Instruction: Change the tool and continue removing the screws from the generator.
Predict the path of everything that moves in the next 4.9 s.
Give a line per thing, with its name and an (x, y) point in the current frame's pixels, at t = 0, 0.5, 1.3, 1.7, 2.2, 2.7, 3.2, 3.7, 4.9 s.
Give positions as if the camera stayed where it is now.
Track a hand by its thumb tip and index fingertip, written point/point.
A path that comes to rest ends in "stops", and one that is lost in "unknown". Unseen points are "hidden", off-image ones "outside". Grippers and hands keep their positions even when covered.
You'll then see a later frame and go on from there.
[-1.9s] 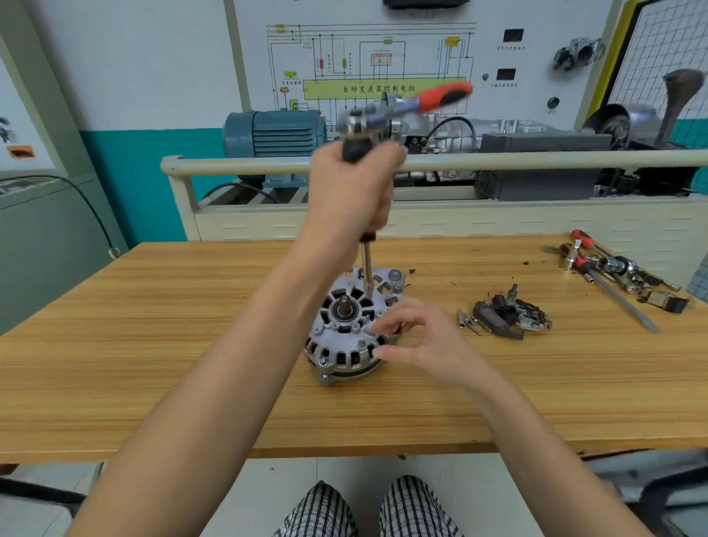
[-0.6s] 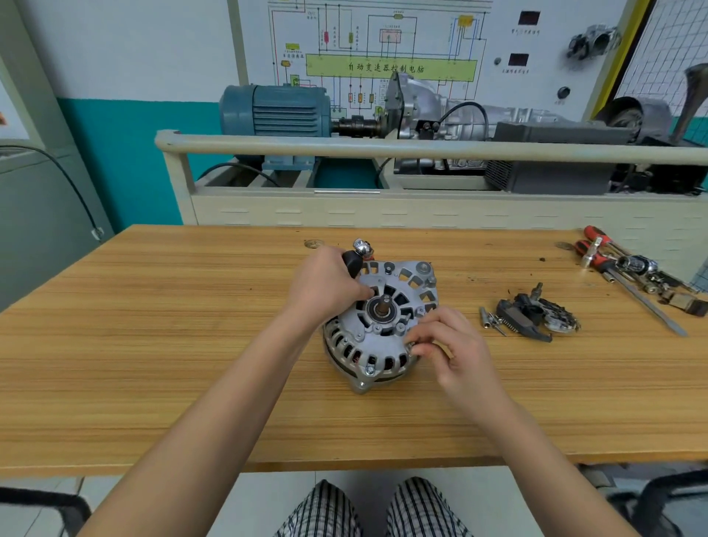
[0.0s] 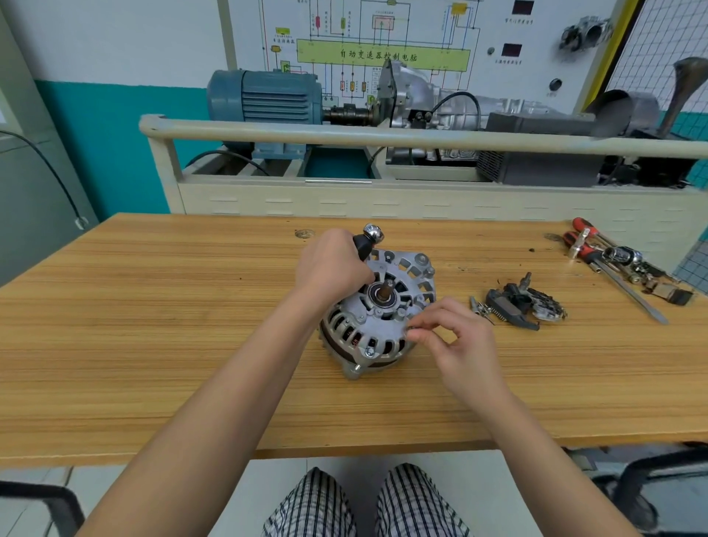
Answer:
red-handled ratchet wrench with extension: (362, 245) (373, 242) (384, 237) (385, 236) (387, 233) stops
generator housing screw: (407, 329) (410, 325) (418, 320) (419, 317) (423, 308) (426, 303) (422, 304) (424, 300) hidden
left hand: (367, 276)/(355, 268) (368, 269)/(362, 262) (376, 260)/(373, 254) (377, 259)/(372, 251) (380, 256)/(373, 248) stops
right hand: (402, 332)/(403, 327) (403, 330)/(409, 323) (417, 322)/(409, 316) (410, 325)/(418, 316) (421, 314)/(425, 305) (428, 306)/(419, 294) (421, 306)/(415, 298) (419, 300)/(422, 298) (425, 298)/(425, 293)

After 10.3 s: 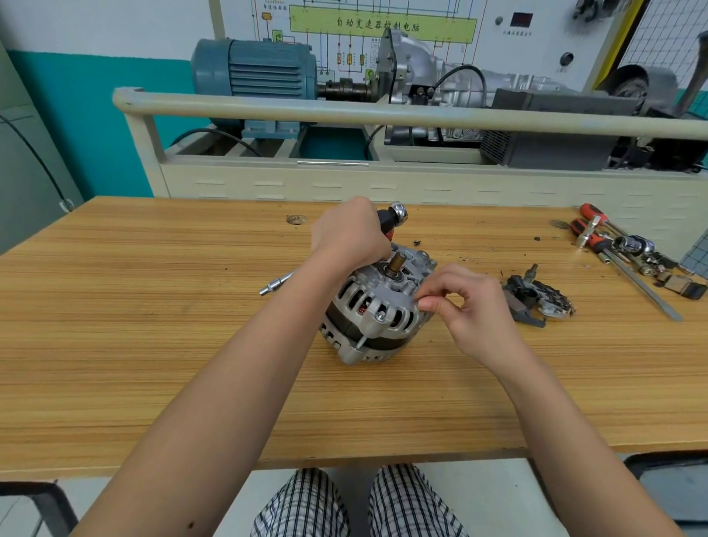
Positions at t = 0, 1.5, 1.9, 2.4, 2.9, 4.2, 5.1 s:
generator housing screw: (417, 301) hidden (432, 290) (418, 300) hidden hidden hidden
right hand: (416, 300)/(412, 299) (410, 301)/(417, 301) (438, 291)/(429, 284) (419, 299)/(413, 298) (409, 300)/(414, 300) (416, 297)/(418, 293) (418, 301)/(417, 295)

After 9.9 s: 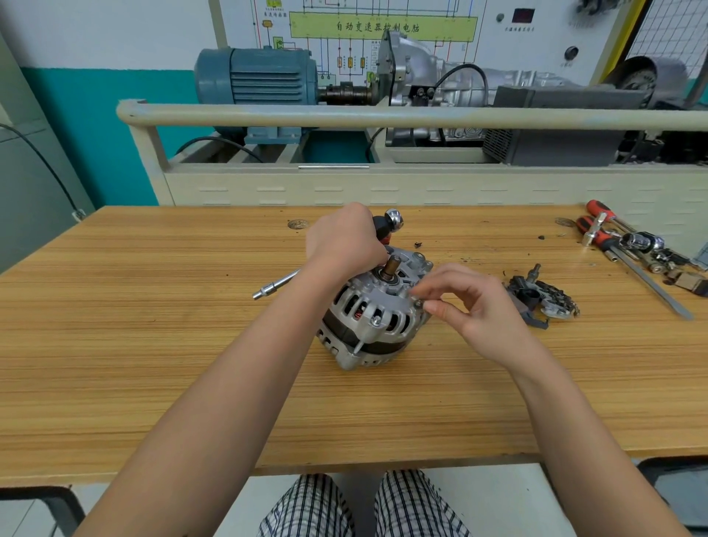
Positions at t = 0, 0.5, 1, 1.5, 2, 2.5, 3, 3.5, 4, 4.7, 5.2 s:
red-handled ratchet wrench with extension: (382, 226) (382, 225) (381, 226) (382, 226) (381, 226) (380, 226) (394, 165) (480, 142) (492, 150) (482, 177) (472, 192)
left hand: (373, 249)/(366, 241) (376, 248)/(366, 237) (374, 249)/(366, 238) (374, 249)/(366, 238) (374, 249)/(364, 236) (375, 248)/(366, 238) (416, 200)/(398, 192) (515, 167)/(497, 173) (522, 178)/(507, 182) (513, 203)/(486, 212) (517, 213)/(487, 226)
right hand: (420, 306)/(410, 295) (409, 305)/(408, 301) (404, 303)/(413, 303) (415, 305)/(415, 296) (415, 306)/(417, 293) (417, 305)/(407, 296) (449, 278)/(443, 271) (637, 113)/(567, 112) (614, 142)/(585, 135) (628, 155)/(625, 183) (626, 148)/(625, 178)

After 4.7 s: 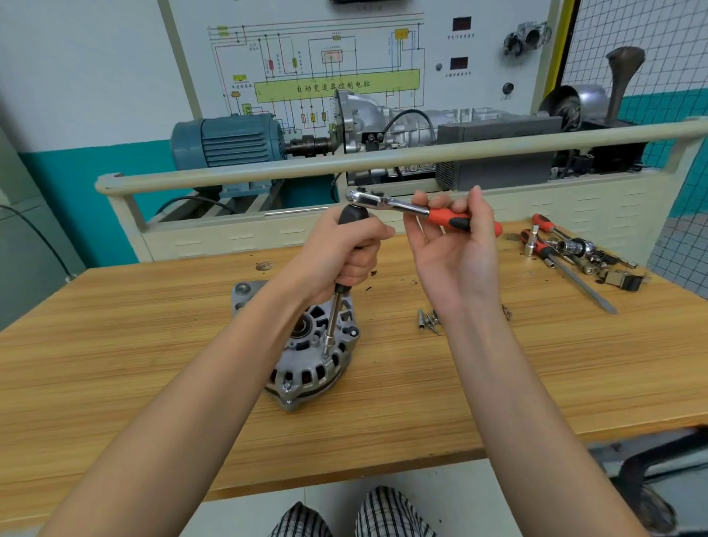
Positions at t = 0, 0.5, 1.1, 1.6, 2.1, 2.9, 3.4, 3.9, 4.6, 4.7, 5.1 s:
red-handled ratchet wrench with extension: (354, 216) (343, 229) (350, 207) (371, 200) (379, 196) (358, 186) (316, 257) (312, 258) (327, 264) stops
silver generator (alternator): (304, 343) (315, 334) (320, 329) (323, 330) (320, 329) (320, 329) (308, 330) (302, 328) (308, 330) stops
generator housing screw: (348, 322) (348, 322) (348, 322) (348, 322) (348, 322) (348, 322) (341, 322) (334, 311) (345, 321) stops
left hand: (390, 232)/(354, 243) (383, 240)/(351, 254) (391, 218)/(360, 238) (404, 219)/(376, 229) (409, 219)/(380, 223) (388, 208)/(361, 213) (344, 288)/(318, 278) (328, 294)/(310, 279) (331, 296)/(318, 283) stops
right hand: (465, 186)/(453, 209) (455, 183)/(447, 207) (466, 160)/(454, 185) (479, 171)/(470, 190) (485, 175)/(477, 191) (417, 212)/(399, 210) (334, 329)/(334, 321) (331, 314)/(329, 310) (342, 322)/(338, 321) (339, 321)/(340, 321) (342, 316)/(342, 319)

